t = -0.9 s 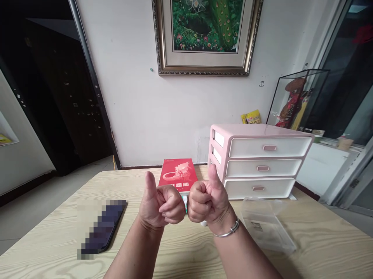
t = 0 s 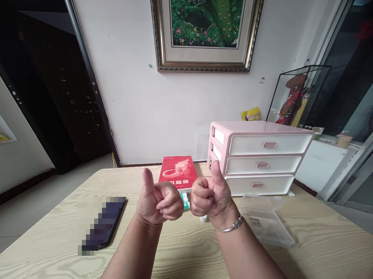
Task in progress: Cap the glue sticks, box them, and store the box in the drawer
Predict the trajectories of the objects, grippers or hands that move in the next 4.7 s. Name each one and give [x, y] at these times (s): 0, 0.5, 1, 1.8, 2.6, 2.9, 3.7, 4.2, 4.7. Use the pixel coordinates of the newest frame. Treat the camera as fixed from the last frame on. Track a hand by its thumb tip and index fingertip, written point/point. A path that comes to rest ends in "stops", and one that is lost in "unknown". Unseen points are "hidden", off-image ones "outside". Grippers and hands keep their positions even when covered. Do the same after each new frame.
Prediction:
left hand: [147, 169]/[158, 206] [146, 169]/[157, 205] [145, 169]/[157, 205] [147, 168]/[158, 205] [148, 168]/[158, 205] [147, 169]/[158, 205] [145, 170]/[158, 209] [140, 172]/[155, 213] [158, 170]/[163, 202]
right hand: [215, 161]/[212, 192] [216, 160]/[212, 191] [216, 160]/[212, 191] [216, 160]/[212, 190] [217, 160]/[212, 190] [216, 160]/[212, 190] [227, 163]/[220, 196] [225, 166]/[217, 201] [205, 167]/[207, 193]

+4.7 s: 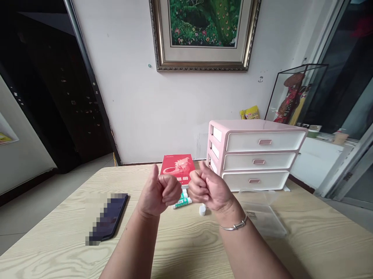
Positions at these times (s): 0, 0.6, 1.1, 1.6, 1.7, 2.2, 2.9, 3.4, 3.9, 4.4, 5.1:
green and white glue stick: [182, 203] [182, 203] [182, 203] [186, 208] [186, 207] [191, 209] [187, 213] stops
white glue stick cap: hidden [205, 202] [205, 202] [208, 204] [209, 203] [201, 199] [197, 207] [196, 211] stops
left hand: [158, 165]/[164, 194] [184, 210]/[188, 198] [183, 207]/[185, 201] [188, 212]/[187, 202] [188, 212]/[188, 203] [193, 211]/[195, 206] [194, 217]/[196, 213] [195, 220]/[195, 220] [194, 218]/[195, 217] [194, 219]/[194, 220] [194, 217]/[196, 217]
right hand: [202, 162]/[204, 185] [213, 202]/[207, 197] [210, 206]/[201, 195] [209, 206]/[204, 200] [210, 204]/[205, 197] [203, 200]/[199, 191] [200, 209]/[196, 199] [196, 212]/[195, 207] [196, 208]/[193, 209] [196, 210]/[193, 209] [199, 206]/[192, 202]

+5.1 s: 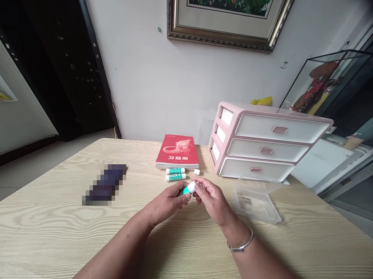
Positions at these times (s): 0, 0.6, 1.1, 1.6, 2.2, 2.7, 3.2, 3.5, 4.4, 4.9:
green and white glue stick: [185, 191] [183, 189] [173, 188] [192, 191] [255, 204] [238, 227] [236, 217] [236, 213] [233, 210] [233, 210]
white glue stick cap: [192, 187] [190, 187] [175, 183] [196, 182] [246, 199] [227, 225] [225, 214] [226, 210] [222, 209] [222, 209]
left hand: [191, 194]/[192, 194] [192, 186]/[188, 200] [175, 178]/[171, 197] [190, 186]/[199, 186] [184, 181]/[187, 189] [189, 187]/[188, 196] [192, 197]/[188, 204] [192, 200]/[185, 208] [178, 185]/[180, 180] [176, 185]/[179, 179]
right hand: [198, 183]/[190, 180] [201, 184]/[193, 177] [200, 182]/[190, 183] [194, 190]/[190, 179] [252, 206]/[246, 202] [236, 233]/[228, 230] [233, 220]/[234, 225] [234, 215]/[235, 217] [217, 222]/[208, 217] [194, 203]/[195, 187]

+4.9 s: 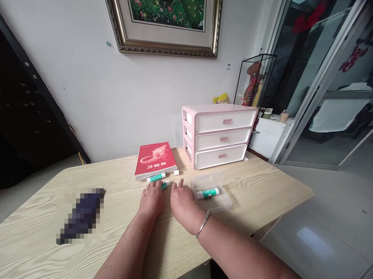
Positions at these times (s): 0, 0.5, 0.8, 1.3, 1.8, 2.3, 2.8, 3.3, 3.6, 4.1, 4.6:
green and white glue stick: [163, 186] [158, 187] [161, 189] [161, 195] [161, 196] [161, 195] [162, 194] [158, 193] [147, 201] [163, 196] [212, 199]
white glue stick cap: [175, 185] [171, 182] [172, 180] [169, 190] [170, 191] [171, 190] [172, 189] [164, 189] [150, 193] [163, 188] [205, 200]
left hand: [159, 191]/[161, 184] [162, 189]/[163, 185] [163, 191]/[167, 185] [164, 197]/[169, 196] [164, 197]/[169, 200] [165, 196]/[171, 193] [166, 195]/[169, 192] [161, 188]/[161, 203] [150, 188]/[152, 205] [159, 190]/[171, 190] [157, 186]/[166, 188]
right hand: [178, 199]/[176, 186] [174, 186]/[171, 178] [175, 183]/[173, 173] [170, 191]/[167, 184] [169, 192]/[166, 189] [169, 190]/[167, 188] [171, 185]/[169, 186] [174, 184]/[166, 182] [170, 189]/[163, 190] [161, 202]/[159, 189] [212, 202]/[206, 198]

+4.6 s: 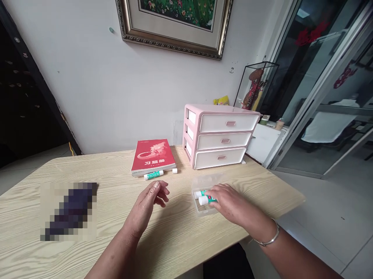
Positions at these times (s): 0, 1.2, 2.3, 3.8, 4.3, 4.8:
green and white glue stick: [154, 174] [154, 174] [155, 185] [163, 188] [168, 192] [167, 193]
white glue stick cap: [175, 170] [175, 170] [166, 173] [181, 182] [178, 186] [176, 188]
left hand: [158, 183]/[166, 185] [154, 185]/[154, 173] [157, 188]/[156, 185] [164, 190]/[168, 189] [169, 197]/[173, 195] [172, 197]/[176, 198]
right hand: [211, 202]/[206, 198] [171, 182]/[174, 169] [170, 178]/[168, 173] [183, 184]/[178, 179] [180, 194]/[174, 183] [177, 192]/[174, 188]

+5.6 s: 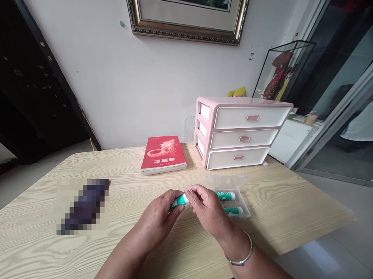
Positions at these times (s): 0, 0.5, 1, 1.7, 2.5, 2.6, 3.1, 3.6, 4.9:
green and white glue stick: [179, 201] [178, 200] [158, 202] [179, 202] [223, 202] [223, 202] [226, 203] stops
white glue stick cap: [188, 197] [186, 195] [160, 192] [175, 196] [214, 202] stops
clear plastic box with hinged lid: [229, 199] [229, 199] [229, 199] [229, 199] [229, 199] [229, 199] [229, 199] [230, 207] [230, 205]
left hand: [184, 204]/[187, 200] [183, 204]/[187, 200] [161, 188]/[162, 210] [173, 198]/[186, 192] [179, 195]/[181, 193] [179, 196]/[181, 195] [212, 212]/[197, 175] [213, 217]/[218, 200] [219, 215]/[220, 203]
right hand: [188, 191]/[184, 194] [188, 193]/[185, 191] [180, 206]/[174, 200] [181, 211]/[180, 194] [226, 205]/[224, 203] [229, 204]/[225, 202] [249, 195]/[254, 175] [249, 218]/[241, 204] [245, 217]/[240, 208]

